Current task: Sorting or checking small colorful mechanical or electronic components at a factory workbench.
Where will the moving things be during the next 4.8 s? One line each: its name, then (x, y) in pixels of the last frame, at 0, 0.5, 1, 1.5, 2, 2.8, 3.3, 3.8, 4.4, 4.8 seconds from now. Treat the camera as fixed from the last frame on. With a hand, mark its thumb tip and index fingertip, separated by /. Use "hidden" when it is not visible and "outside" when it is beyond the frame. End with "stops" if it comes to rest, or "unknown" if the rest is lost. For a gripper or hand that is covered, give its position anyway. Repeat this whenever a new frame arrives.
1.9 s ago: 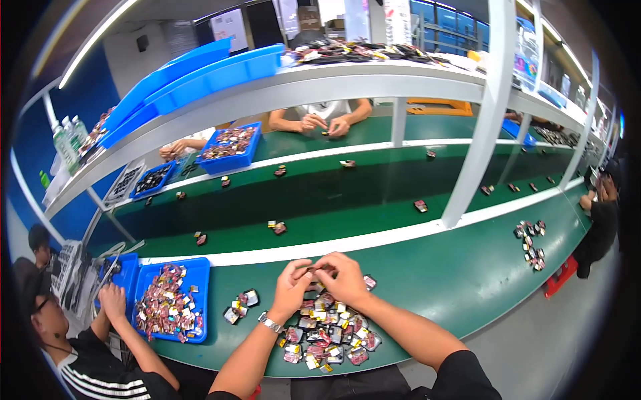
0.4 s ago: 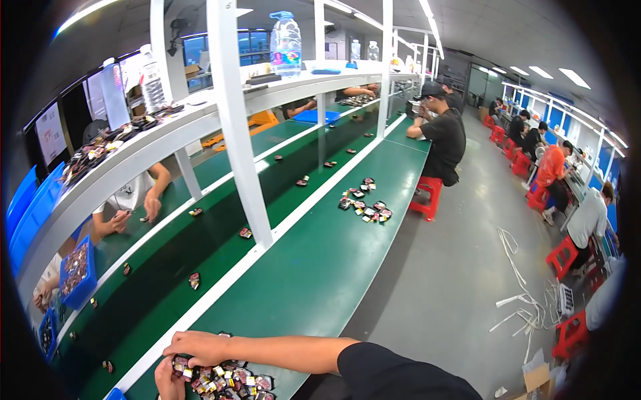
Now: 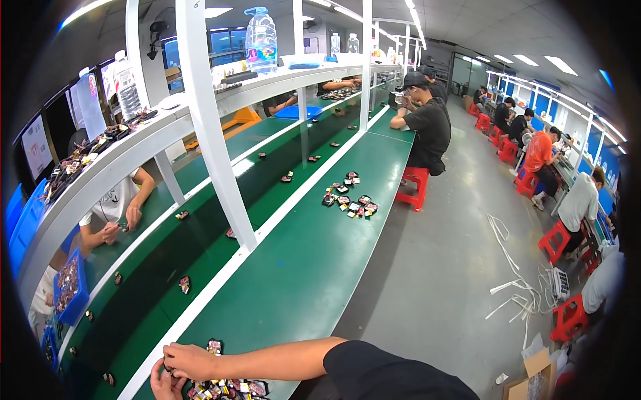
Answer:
black-cased component with red circuit board: (170, 368) (166, 367) (143, 366) (138, 384) (141, 381) (138, 378) (141, 374) (136, 378) stops
left hand: (165, 372)/(165, 361) (169, 370)/(164, 360) (178, 371)/(172, 360) (182, 374)/(175, 360) (179, 371)/(175, 361) (172, 371)/(168, 364) stops

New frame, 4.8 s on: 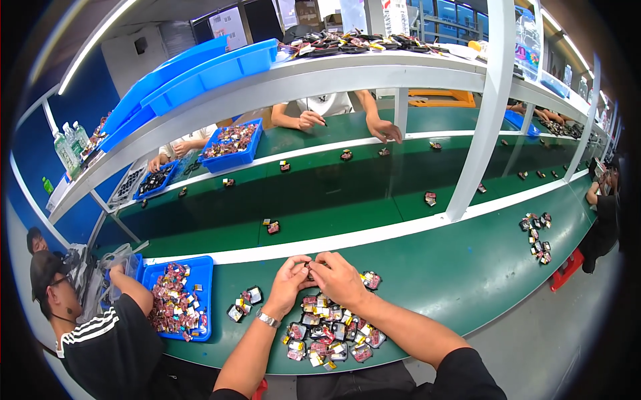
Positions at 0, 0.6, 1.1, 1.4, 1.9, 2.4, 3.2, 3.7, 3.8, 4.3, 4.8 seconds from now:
black-cased component with red circuit board: (309, 269) (318, 269) (340, 217) (355, 214) stops
black-cased component with red circuit board: (272, 227) (272, 227) (272, 227) (270, 230) (301, 276) (302, 278) (301, 277) (308, 276) (309, 276) (313, 273) (313, 272)
left hand: (306, 269)/(309, 260) (309, 269)/(310, 264) (301, 260)/(307, 257) (296, 255)/(302, 256) (294, 262)/(304, 264) (312, 272)/(318, 259) (316, 278)/(322, 262) (317, 279)/(322, 264) (316, 277)/(322, 264) (312, 272)/(319, 264) (310, 273)/(316, 264)
right hand: (315, 274)/(313, 267) (316, 271)/(314, 262) (359, 205)/(363, 198) (295, 230)/(308, 214) (323, 275)/(317, 253) (333, 277)/(321, 264) (329, 280)/(325, 274) (325, 279)/(325, 275) (325, 281)/(324, 276) (322, 279)/(319, 272) (320, 279)/(315, 272)

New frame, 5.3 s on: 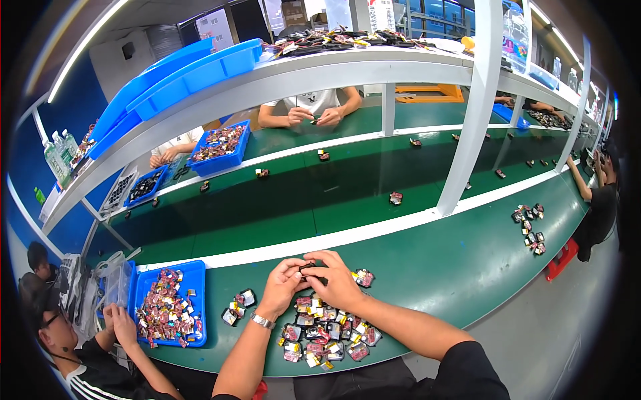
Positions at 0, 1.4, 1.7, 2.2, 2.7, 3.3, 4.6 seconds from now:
black-cased component with red circuit board: (306, 270) (308, 270) (305, 267) (332, 208) (344, 206) stops
black component with red board and yellow-tipped battery: (364, 278) (364, 278) (364, 278) (364, 278) (359, 279) (308, 269) (311, 268)
right hand: (311, 280)/(306, 271) (314, 271)/(313, 264) (316, 267)/(316, 259) (348, 206)/(354, 200) (366, 275)/(370, 269) (314, 272)/(319, 257) (321, 274)/(319, 271)

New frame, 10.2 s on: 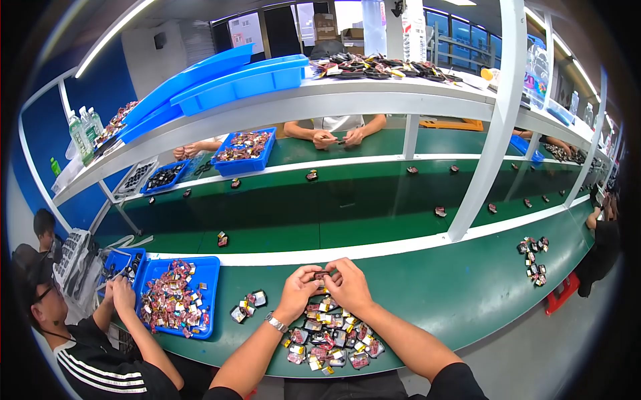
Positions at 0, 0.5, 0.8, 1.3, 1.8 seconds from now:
black component with red board and yellow-tipped battery: (322, 276) (362, 235) stops
black-cased component with silver face: hidden (351, 296) (351, 296) (370, 286) (361, 287)
right hand: (327, 276)/(328, 272) (370, 230)/(374, 226) (359, 254)/(361, 247) (371, 280)/(371, 276) (366, 281)/(366, 276)

